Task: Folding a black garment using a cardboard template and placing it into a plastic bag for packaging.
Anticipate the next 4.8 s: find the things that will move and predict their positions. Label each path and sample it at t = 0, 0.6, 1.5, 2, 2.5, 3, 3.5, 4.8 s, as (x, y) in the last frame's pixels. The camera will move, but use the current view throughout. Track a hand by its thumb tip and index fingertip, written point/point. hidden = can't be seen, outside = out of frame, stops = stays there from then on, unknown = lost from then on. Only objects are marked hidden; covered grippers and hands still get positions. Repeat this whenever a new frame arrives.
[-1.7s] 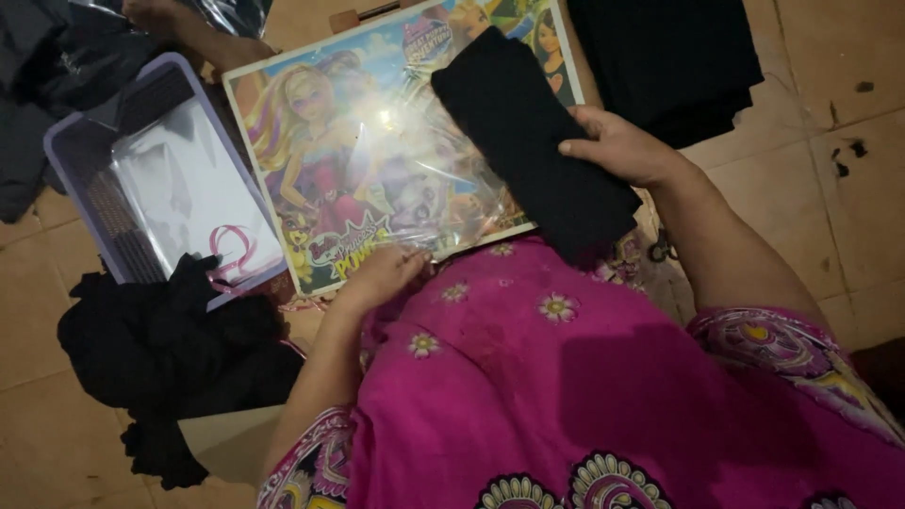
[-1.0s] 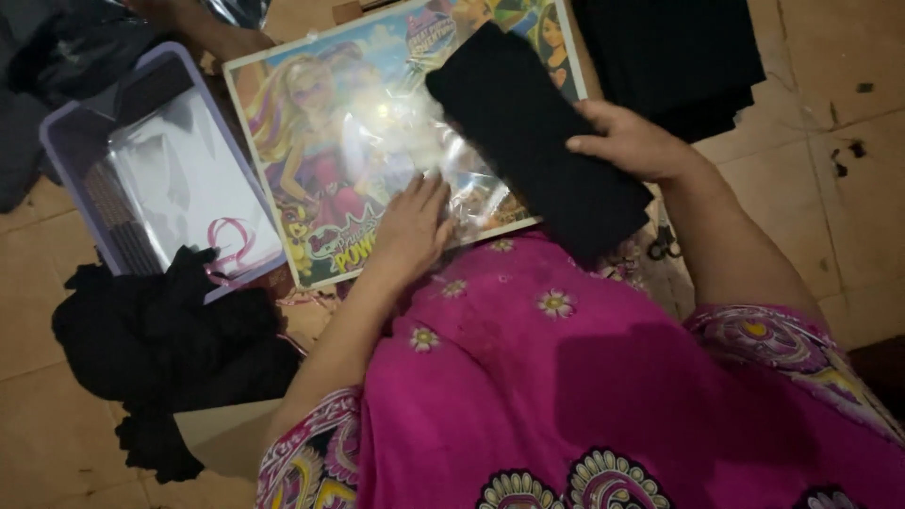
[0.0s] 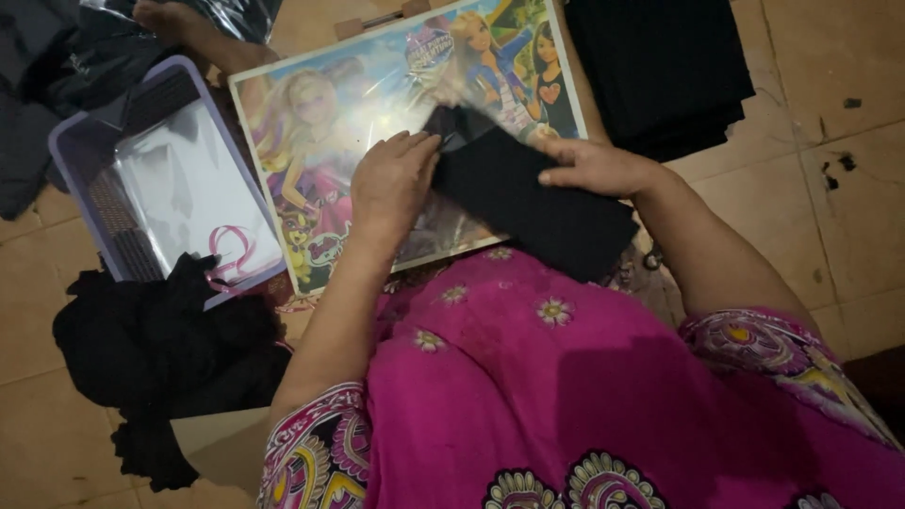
folded black garment: (529, 192) (495, 157) (454, 141) (440, 142) (447, 142) (442, 147) (443, 150) (452, 174)
clear plastic bag: (431, 113) (441, 132) (405, 112) (407, 109) (417, 101) (413, 104) (407, 96) (438, 121)
left hand: (439, 152)/(438, 138) (401, 180)/(408, 179) (413, 199)/(417, 203) (389, 205)/(394, 207) (408, 209)/(411, 194) (412, 212)/(415, 194) (411, 212)/(413, 193) (401, 234)/(401, 233)
right hand: (540, 177)/(528, 166) (519, 157)/(514, 142) (470, 157)/(479, 135) (493, 148)/(488, 107) (509, 173)/(508, 166) (426, 148)/(421, 139) (381, 135)/(352, 100) (527, 162)/(529, 168)

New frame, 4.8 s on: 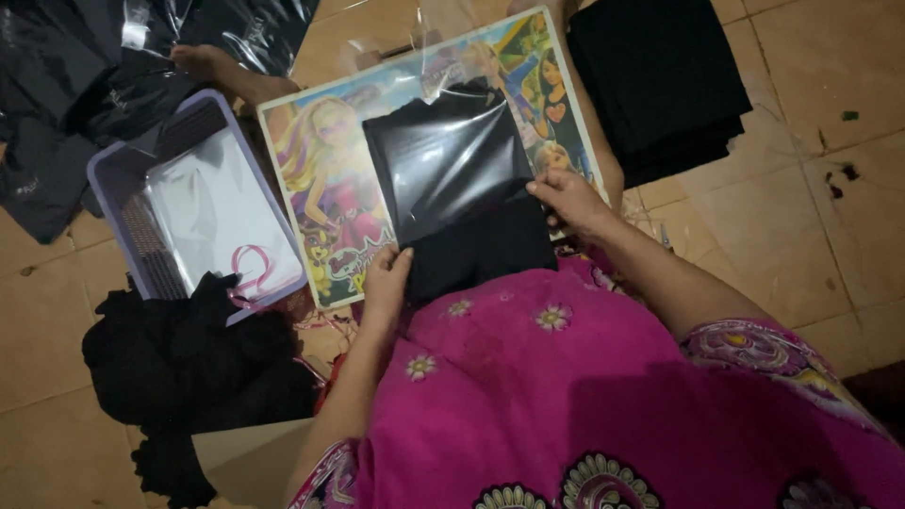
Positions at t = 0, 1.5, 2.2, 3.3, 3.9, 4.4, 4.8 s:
folded black garment: (460, 191) (411, 88) (430, 134) (444, 128) (470, 138) (457, 149) (455, 159)
clear plastic bag: (445, 141) (403, 92) (436, 142) (445, 136) (471, 145) (459, 154) (455, 161)
left hand: (411, 249)/(411, 249) (244, 132)/(254, 153) (433, 250)/(447, 227) (444, 236)/(454, 215) (433, 258)/(432, 225) (422, 259)/(425, 256) (428, 241)/(425, 240)
right hand: (530, 178)/(533, 184) (543, 16)/outside (509, 195)/(504, 190) (484, 257)/(486, 239) (665, 282)/(672, 273) (550, 237)/(544, 227) (550, 209)/(547, 192)

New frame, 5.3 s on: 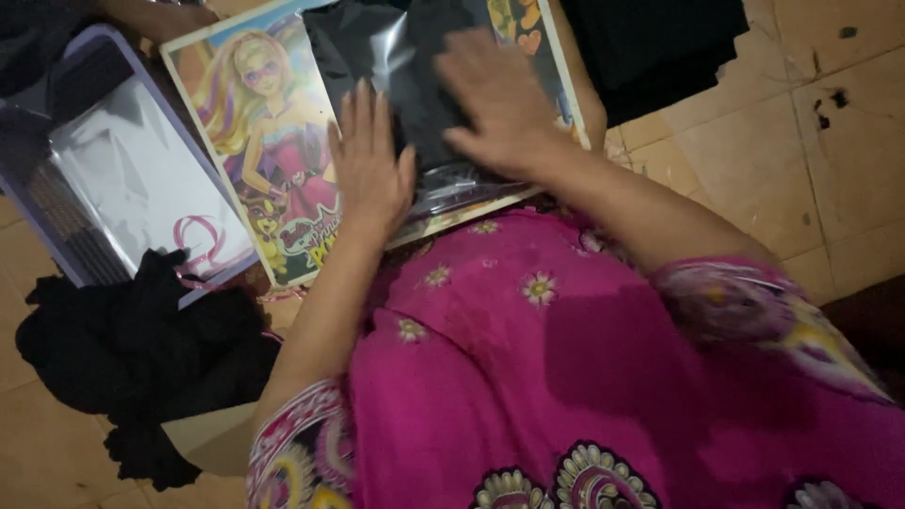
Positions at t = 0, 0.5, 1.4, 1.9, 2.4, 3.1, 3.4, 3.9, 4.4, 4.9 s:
folded black garment: (417, 99) (417, 103) (412, 121) (392, 115) (354, 173) (257, 192) (302, 162) hidden hidden hidden
clear plastic bag: (417, 102) (417, 106) (412, 121) (392, 115) (354, 173) (257, 192) (302, 162) hidden hidden hidden
purple plastic basket: (120, 170) (120, 170) (120, 170) (120, 170) (120, 170) (120, 170) (120, 170) (120, 170) (134, 193) (177, 266)
left hand: (412, 146)/(381, 92) (410, 131)/(381, 84) (451, 237)/(452, 184) (376, 227)/(388, 183) (319, 247)/(329, 247) (199, 229)/(210, 200) (279, 240)/(288, 204) (172, 221)/(181, 233) (251, 289)/(234, 282) (324, 340)/(309, 338)
right hand: (445, 136)/(439, 61) (461, 78)/(473, 9) (511, 166)/(517, 106) (514, 157)/(516, 110) (456, 125)/(449, 42) (450, 119)/(446, 83) (450, 123)/(442, 92) stops

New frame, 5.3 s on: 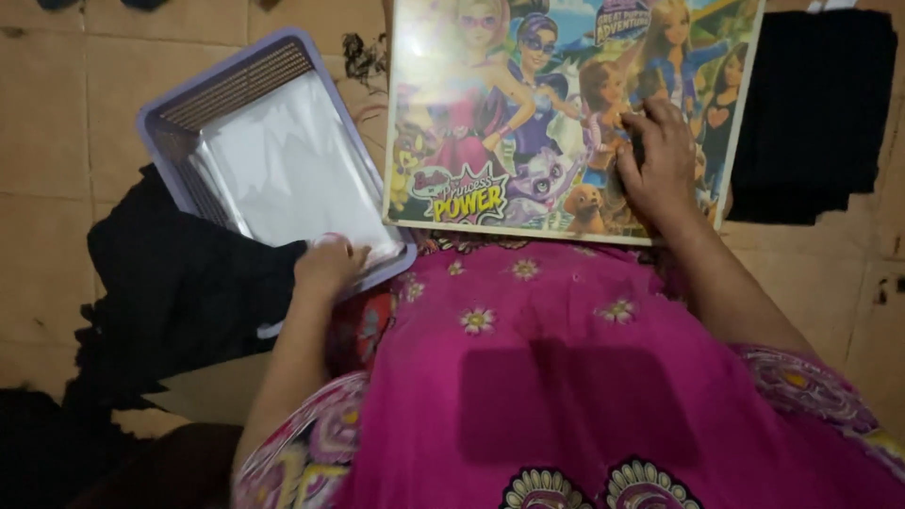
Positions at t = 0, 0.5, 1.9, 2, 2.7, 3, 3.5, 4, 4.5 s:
clear plastic bag: (290, 170) (301, 165) (631, 101) (652, 105) (660, 93) (679, 79) (668, 61) (637, 72) (618, 82)
folded black garment: (813, 106) (813, 106) (813, 106) (813, 106) (813, 106) (813, 106) (794, 115) (820, 115) outside
left hand: (370, 246)/(350, 258) (356, 229)/(348, 234) (553, 190)/(571, 174) (573, 195)/(581, 171) (580, 187)/(570, 175) (586, 193)/(580, 175) (583, 197)/(576, 177) (582, 204)/(575, 186) (581, 213)/(583, 179)
right hand: (617, 142)/(624, 115) (630, 147)/(633, 117) (629, 136)/(679, 75) (650, 149)/(675, 117) (631, 211)/(638, 201) (864, 138)/(896, 123) (865, 131)/(865, 140) (890, 131)/(887, 129) outside

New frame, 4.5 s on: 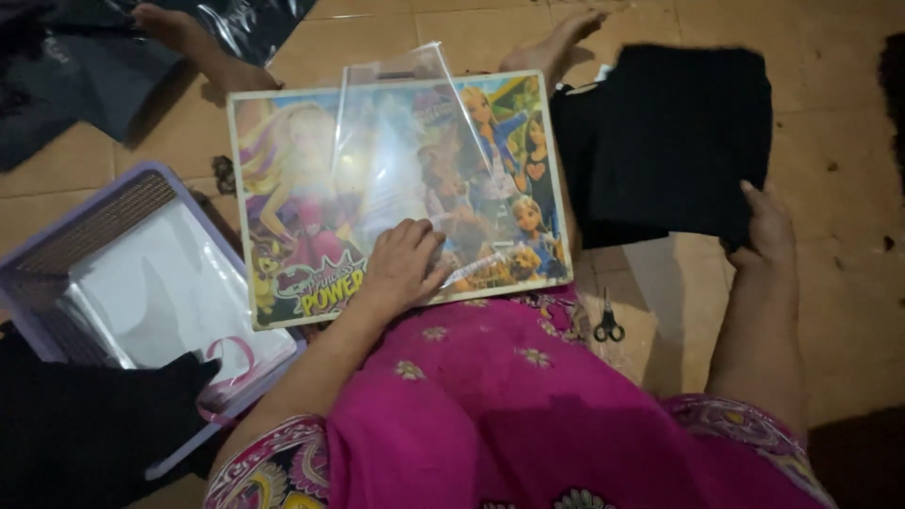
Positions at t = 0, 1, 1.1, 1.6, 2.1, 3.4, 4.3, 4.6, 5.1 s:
clear plastic bag: (417, 158) (363, 163) (363, 163) (363, 163) (363, 163) (398, 163) (410, 166) (409, 178) (411, 176)
folded black garment: (679, 139) (436, 197) (444, 195) (463, 208) (441, 234) (539, 274) (502, 227) (491, 222) (482, 212)
left hand: (447, 269)/(441, 239) (464, 243)/(443, 198) (468, 240)/(455, 197) (396, 199)/(373, 148) (315, 193)/(346, 160) (421, 211)/(420, 204) (455, 210)/(451, 203) (399, 216)/(401, 216) (417, 223)/(422, 230)
right hand: (742, 178)/(743, 152) (467, 206)/(468, 185) (472, 207)/(474, 178) (517, 216)/(506, 182) (495, 234)/(480, 208) (576, 272)/(560, 229) (523, 230)/(520, 197) (517, 227)/(516, 200) (509, 212)/(508, 188)

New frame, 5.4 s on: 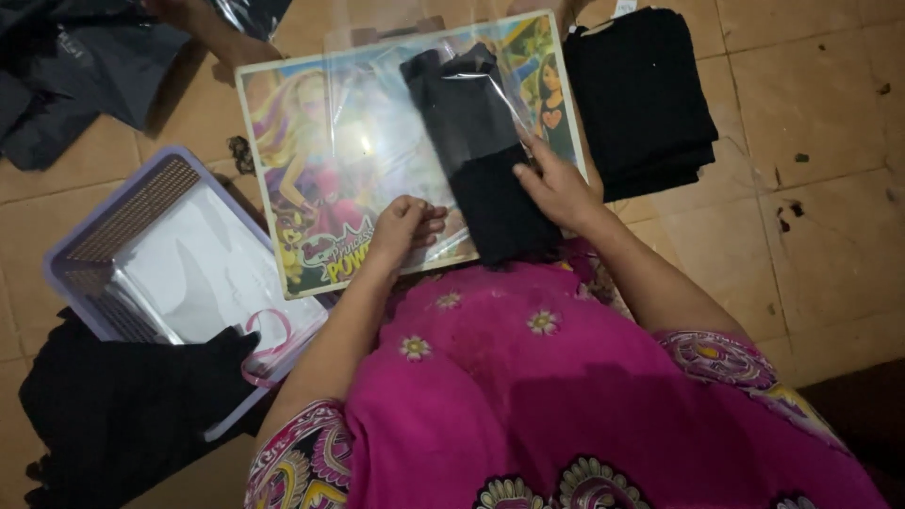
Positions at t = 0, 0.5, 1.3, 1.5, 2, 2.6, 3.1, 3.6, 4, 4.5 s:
clear plastic bag: (424, 139) (431, 123) (423, 92) (418, 87) (429, 93) (422, 117) (425, 140) (422, 139) (425, 136) (427, 118)
folded black garment: (484, 158) (474, 169) (464, 169) (459, 166) (466, 170) (442, 189) (440, 185) (432, 182) (424, 144) (418, 99)
left hand: (428, 202)/(432, 206) (427, 215)/(409, 196) (410, 212)/(412, 201) (421, 213)/(412, 203) (418, 214)/(407, 190) (388, 242)/(391, 237) (391, 255)/(392, 262) (394, 262)/(399, 264) (389, 244)/(382, 241) (405, 243)/(407, 248)
right hand: (512, 164)/(513, 125) (533, 172)/(537, 155) (400, 161)/(384, 120) (395, 164)/(381, 119) (524, 154)/(531, 119) (508, 186)/(513, 189) (518, 209)/(518, 211) (515, 201)/(513, 208) (498, 201)/(505, 194) (525, 176)/(521, 167)

